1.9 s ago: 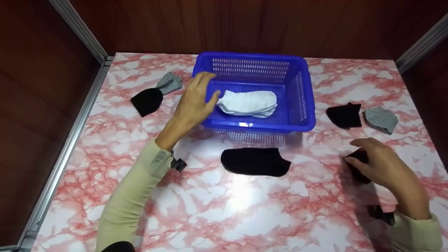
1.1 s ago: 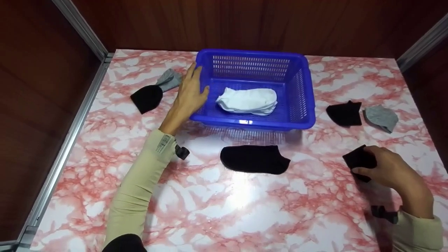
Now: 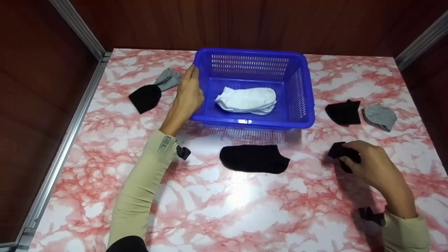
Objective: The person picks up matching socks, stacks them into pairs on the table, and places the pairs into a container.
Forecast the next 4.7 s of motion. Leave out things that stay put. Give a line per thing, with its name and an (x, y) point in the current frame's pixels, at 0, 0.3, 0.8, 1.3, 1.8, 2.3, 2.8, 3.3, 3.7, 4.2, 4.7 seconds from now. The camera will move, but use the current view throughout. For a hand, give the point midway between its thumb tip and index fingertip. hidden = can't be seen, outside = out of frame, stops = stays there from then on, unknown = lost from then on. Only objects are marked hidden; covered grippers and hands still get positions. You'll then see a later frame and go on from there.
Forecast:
black ankle sock: (343, 154) (325, 155) (287, 160) (267, 162) (268, 170) (269, 171) (272, 170) (265, 163) (264, 163) (262, 163) (259, 161)
left hand: (201, 75) (200, 75) (201, 75) (201, 75) (205, 70) (263, 163) (270, 172) (239, 155) (241, 151) (245, 158) (243, 153)
right hand: (346, 150) (327, 152) (291, 158) (271, 159) (277, 150) (284, 158) (285, 161) (295, 156) (295, 154) (285, 175) (288, 164)

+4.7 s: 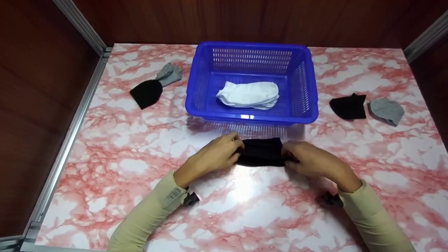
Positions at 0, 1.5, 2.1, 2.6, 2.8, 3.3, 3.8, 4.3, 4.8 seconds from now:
black ankle sock: (258, 143) (257, 145) (256, 145) (256, 145) (256, 144) (254, 144) (253, 137) (255, 121) (257, 96)
black ankle sock: (261, 156) (258, 156) (257, 155) (257, 154) (257, 154) (256, 155) (256, 148) (258, 133) (260, 108)
left hand: (245, 148) (233, 152) (236, 147) (232, 147) (235, 145) (234, 144) (229, 137) (229, 121) (233, 95)
right hand: (290, 159) (285, 147) (282, 144) (284, 145) (282, 145) (281, 144) (283, 139) (290, 122) (290, 99)

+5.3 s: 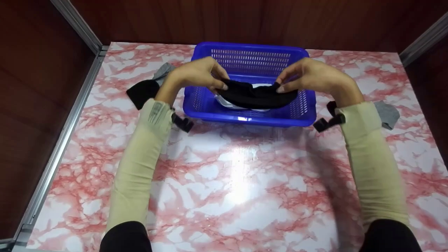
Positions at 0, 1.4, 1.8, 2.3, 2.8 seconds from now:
black ankle sock: (255, 99) (250, 94) stops
right hand: (280, 86) (272, 82) (271, 85) (268, 92) (269, 89)

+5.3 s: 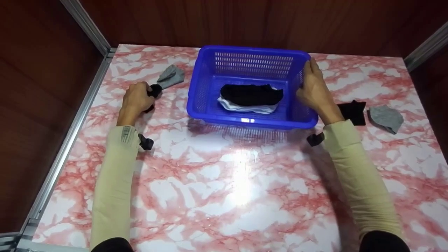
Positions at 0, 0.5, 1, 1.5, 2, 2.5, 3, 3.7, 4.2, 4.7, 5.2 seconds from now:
black ankle sock: (153, 94) (154, 98) (167, 108) (187, 133) (218, 152) (237, 159) (234, 155) (232, 160) (230, 161) (232, 158) (243, 153)
left hand: (156, 92) (157, 93) (170, 102) (190, 126) (219, 147) (237, 152) (228, 142) (226, 153) (226, 156) (224, 152) (222, 148)
right hand: (308, 69) (308, 68) (308, 69) (307, 69) (308, 68) (288, 96) (257, 147) (243, 157) (235, 153) (245, 152) (267, 141)

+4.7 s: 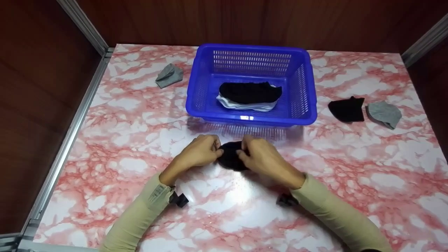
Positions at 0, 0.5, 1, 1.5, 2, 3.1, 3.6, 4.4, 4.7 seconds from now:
black ankle sock: (232, 155) (242, 149) (245, 151) stops
left hand: (224, 150) (221, 146) (225, 139) (227, 143) (225, 143) (220, 107) (214, 84) (207, 70) (204, 71)
right hand: (244, 149) (266, 138) (271, 142) (273, 145) (272, 145) (321, 118) (349, 99) (360, 96) (363, 98)

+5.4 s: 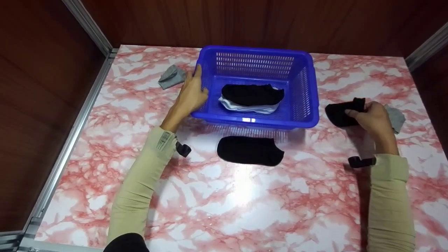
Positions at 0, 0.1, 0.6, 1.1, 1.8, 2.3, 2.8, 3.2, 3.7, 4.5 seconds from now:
black ankle sock: (344, 113) (345, 113) (341, 115) (346, 101) (329, 101) (291, 124) (265, 149) (260, 158) (266, 158) (255, 155)
left hand: (205, 73) (206, 73) (205, 74) (204, 74) (205, 73) (206, 71) (223, 81) (251, 143) (255, 149) (247, 136)
right hand: (356, 109) (356, 106) (355, 105) (359, 94) (345, 92) (306, 115) (278, 141) (268, 149) (286, 140) (274, 151)

